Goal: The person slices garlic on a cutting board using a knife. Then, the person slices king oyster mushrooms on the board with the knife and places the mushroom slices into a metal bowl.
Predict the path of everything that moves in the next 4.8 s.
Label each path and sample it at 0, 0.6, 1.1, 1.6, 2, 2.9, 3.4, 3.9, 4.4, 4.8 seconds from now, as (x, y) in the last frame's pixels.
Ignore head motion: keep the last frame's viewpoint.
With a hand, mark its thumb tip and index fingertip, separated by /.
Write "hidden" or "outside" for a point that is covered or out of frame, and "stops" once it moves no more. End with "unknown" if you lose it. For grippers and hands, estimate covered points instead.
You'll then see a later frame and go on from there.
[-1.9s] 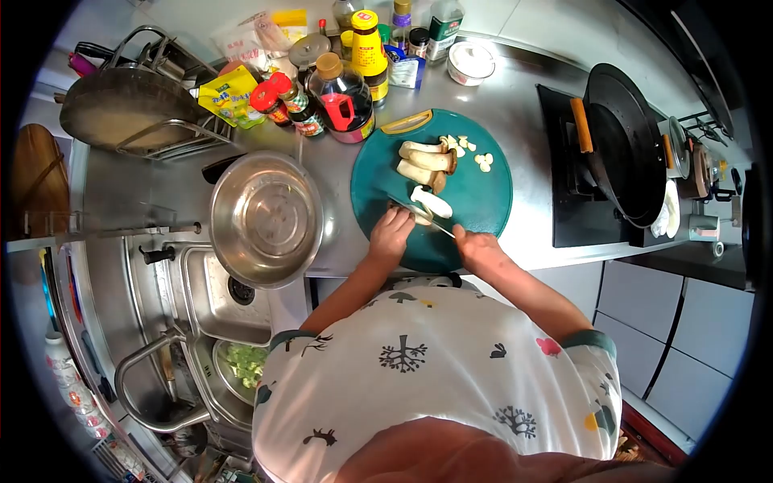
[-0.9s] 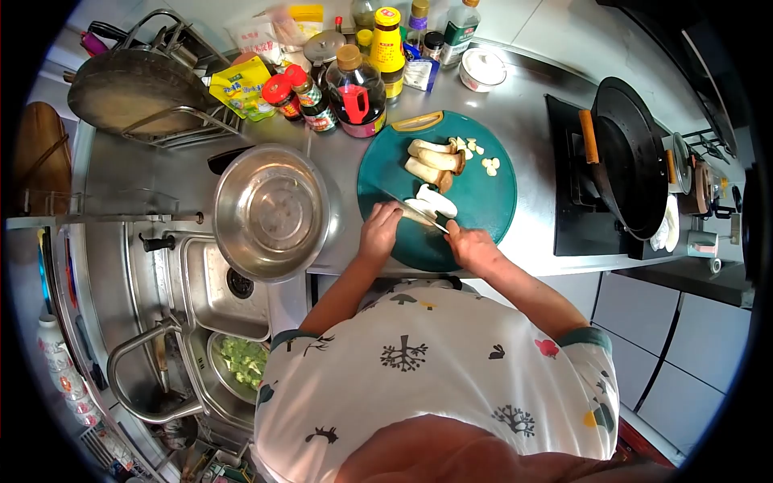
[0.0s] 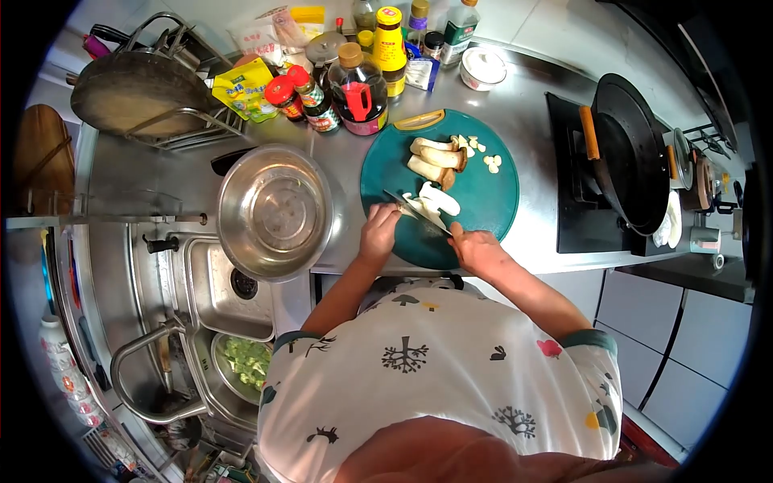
steel cleaver with black handle: (423, 215) (419, 214) (449, 206) (479, 205) (431, 220) (420, 212) (412, 206) (409, 204) stops
left hand: (395, 219)/(400, 212) (394, 218)/(398, 214) (411, 210)/(418, 203) (425, 199)/(428, 197) (369, 213)/(372, 207) (405, 218)/(406, 214) (401, 216)/(404, 211) (387, 211)/(392, 208) stops
right hand: (450, 241)/(458, 237) (447, 239)/(455, 236) (474, 241)/(481, 237) (495, 245)/(504, 243) (454, 250)/(460, 244) (445, 241)/(451, 238) (435, 234)/(443, 232) (431, 233)/(439, 231) stops

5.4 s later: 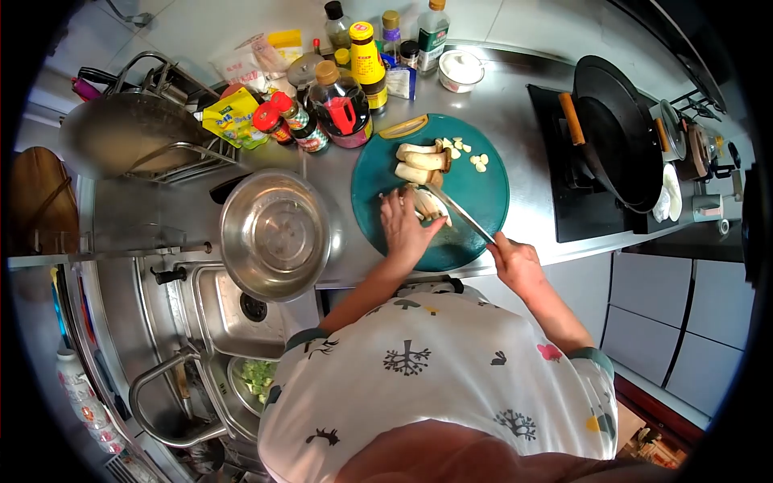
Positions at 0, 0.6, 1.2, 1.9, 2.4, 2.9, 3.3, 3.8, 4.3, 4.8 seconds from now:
steel cleaver with black handle: (463, 215) (476, 221) (382, 238) (355, 232) (444, 232) (497, 233) (496, 220) (496, 222) (497, 220) (441, 213)
halved king oyster mushroom: (428, 206) (407, 195) (296, 234) (287, 219) (296, 231) stops
long king oyster mushroom: (428, 161) (428, 161) (428, 161) (428, 161) (428, 161) (428, 161) (428, 161) (428, 161) (422, 169) (419, 213)
left hand: (437, 218)/(408, 189) (408, 201)/(414, 190) (304, 227)/(292, 212) (298, 221)/(292, 210) (422, 230)/(419, 205) (416, 212)/(417, 195) (406, 225)/(412, 217) (373, 198)/(371, 175) (421, 171)/(412, 151) (405, 214)/(399, 206)
right hand: (488, 248)/(496, 246) (503, 251)/(508, 247) (434, 236)/(430, 231) (413, 226)/(403, 219) (490, 246)/(489, 233) (534, 251)/(537, 243) (524, 245)/(529, 235) (517, 249)/(526, 238) (521, 249)/(527, 244) (474, 244)/(479, 239)

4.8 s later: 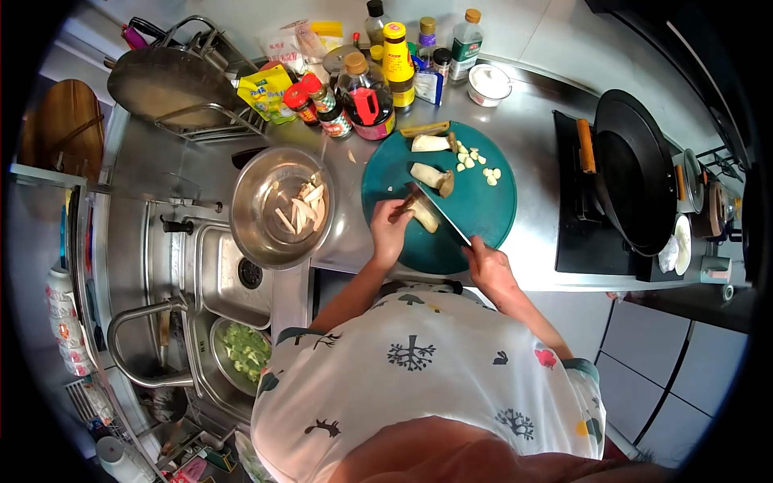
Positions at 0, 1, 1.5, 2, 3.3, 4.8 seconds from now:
steel cleaver with black handle: (442, 215) (433, 203) (425, 221) (410, 213) (403, 208) (396, 210)
left hand: (409, 211)/(404, 203) (406, 212)/(399, 205) (406, 231)/(412, 223) (405, 233)/(410, 225) (394, 229)/(399, 223) (388, 223)/(388, 221)
right hand: (469, 251)/(475, 247) (458, 236)/(466, 234) (454, 253)/(456, 248) (436, 242)/(443, 240) (425, 237)/(434, 236) (420, 237)/(427, 232)

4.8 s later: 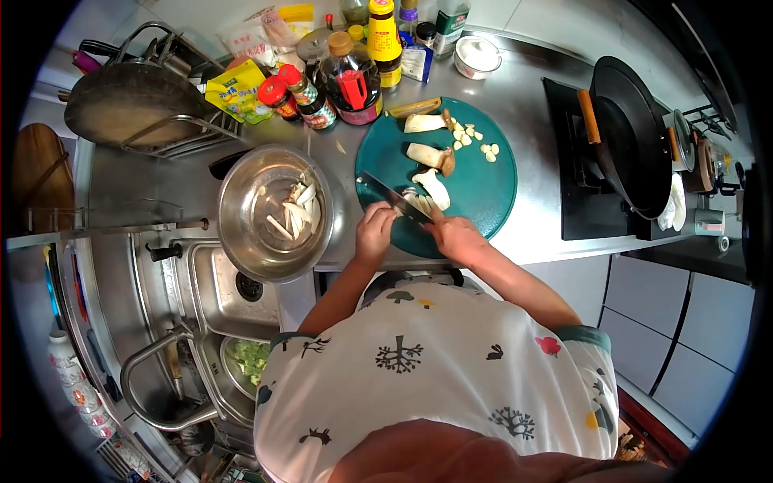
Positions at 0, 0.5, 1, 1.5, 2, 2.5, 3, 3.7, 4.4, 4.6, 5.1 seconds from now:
steel cleaver with black handle: (399, 200) (400, 204) (447, 177) (474, 184) (482, 196) (498, 198) (452, 215) (419, 203) (411, 194) stops
long king oyster mushroom: (424, 198) (426, 197) (430, 195) (435, 191) (447, 189) (442, 192) (432, 213) (426, 212) (423, 208) (423, 209) (417, 207)
left hand: (392, 215)/(392, 213) (388, 216)/(387, 215) (431, 214)/(410, 184) (419, 208)/(424, 199) (316, 202)/(310, 187) (438, 197)/(443, 191) (422, 221)/(424, 214) (416, 218)/(428, 209) (414, 218)/(418, 213) (414, 219)/(418, 213) (405, 213)/(403, 205)
right hand: (429, 226)/(435, 219) (427, 231)/(433, 225) (476, 214)/(483, 208) (495, 223)/(499, 215) (506, 222)/(513, 215) (519, 234)/(525, 224) (485, 238)/(492, 234) (458, 236)/(458, 231) (440, 226)/(447, 224) stops

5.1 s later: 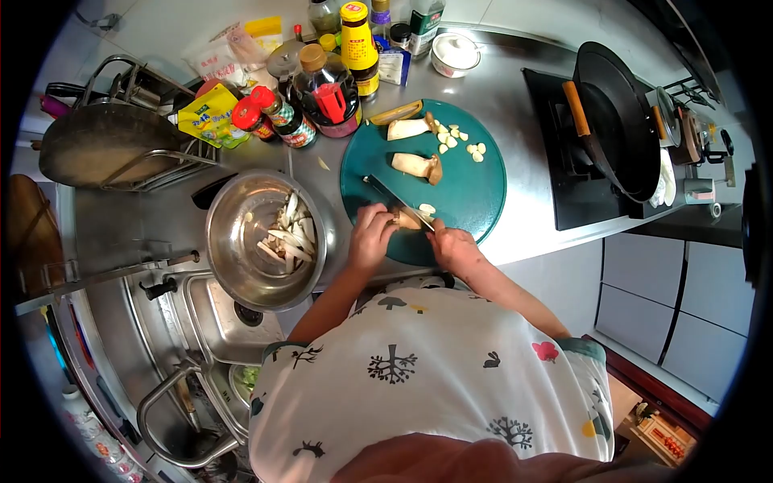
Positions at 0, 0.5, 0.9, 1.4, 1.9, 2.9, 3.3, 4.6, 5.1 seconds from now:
steel cleaver with black handle: (401, 203) (399, 209) (393, 208) (395, 211) (396, 213) (471, 191) (470, 186) (471, 203) (483, 178)
long king oyster mushroom: (409, 219) (411, 218) (414, 209) (413, 209) (413, 207) (410, 190) (272, 240) hidden (274, 254)
left hand: (398, 225)/(395, 218) (393, 230)/(398, 225) (394, 229)/(397, 224) (391, 234)/(396, 227) (393, 230)/(393, 225) (414, 209)/(419, 205) (285, 234)/(277, 228) (310, 163)/(308, 160) (409, 189)/(417, 161)
right hand: (430, 235)/(438, 232) (430, 239)/(439, 236) (423, 238)/(432, 235) (427, 239)/(436, 236) (430, 238)/(438, 233) (500, 224)/(501, 214) (500, 219)/(502, 213) (500, 235)/(503, 232) (508, 221)/(511, 215)

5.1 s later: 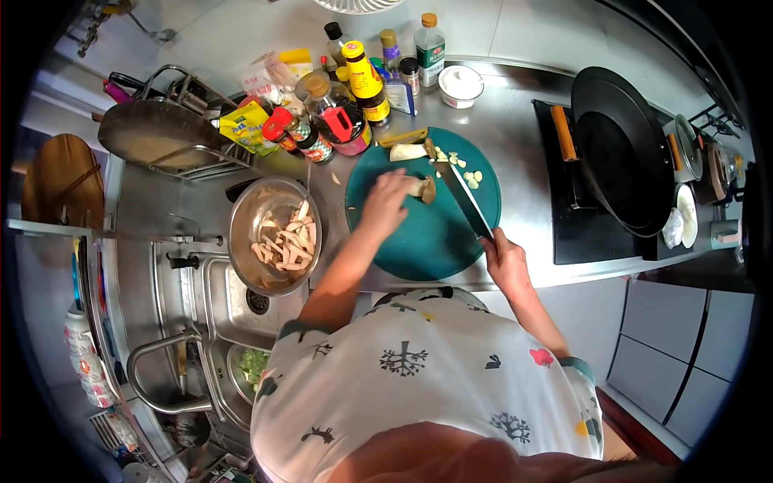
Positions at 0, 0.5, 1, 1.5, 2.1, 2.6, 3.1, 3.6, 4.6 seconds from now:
steel cleaver with black handle: (465, 200) (442, 227) (428, 228) (429, 202) (413, 218) (402, 217) (401, 218) (398, 218) (391, 218)
thick king oyster mushroom: (418, 187) (414, 224) (415, 225) (417, 225) (416, 232) (416, 231) (415, 228) (412, 221) (409, 221)
left hand: (399, 206)/(406, 181) (406, 235)/(410, 223) (408, 236)/(411, 226) (410, 234)/(414, 221) (404, 244)/(409, 233) (404, 243)/(410, 235) (402, 241)/(407, 232) (392, 241)/(397, 233) (385, 240)/(390, 232)
right hand: (487, 244)/(490, 238) (474, 257)/(480, 254) (464, 252)/(471, 247) (452, 234)/(459, 230) (446, 241)/(452, 237) (433, 240)/(442, 238) (429, 242)/(438, 240) unknown

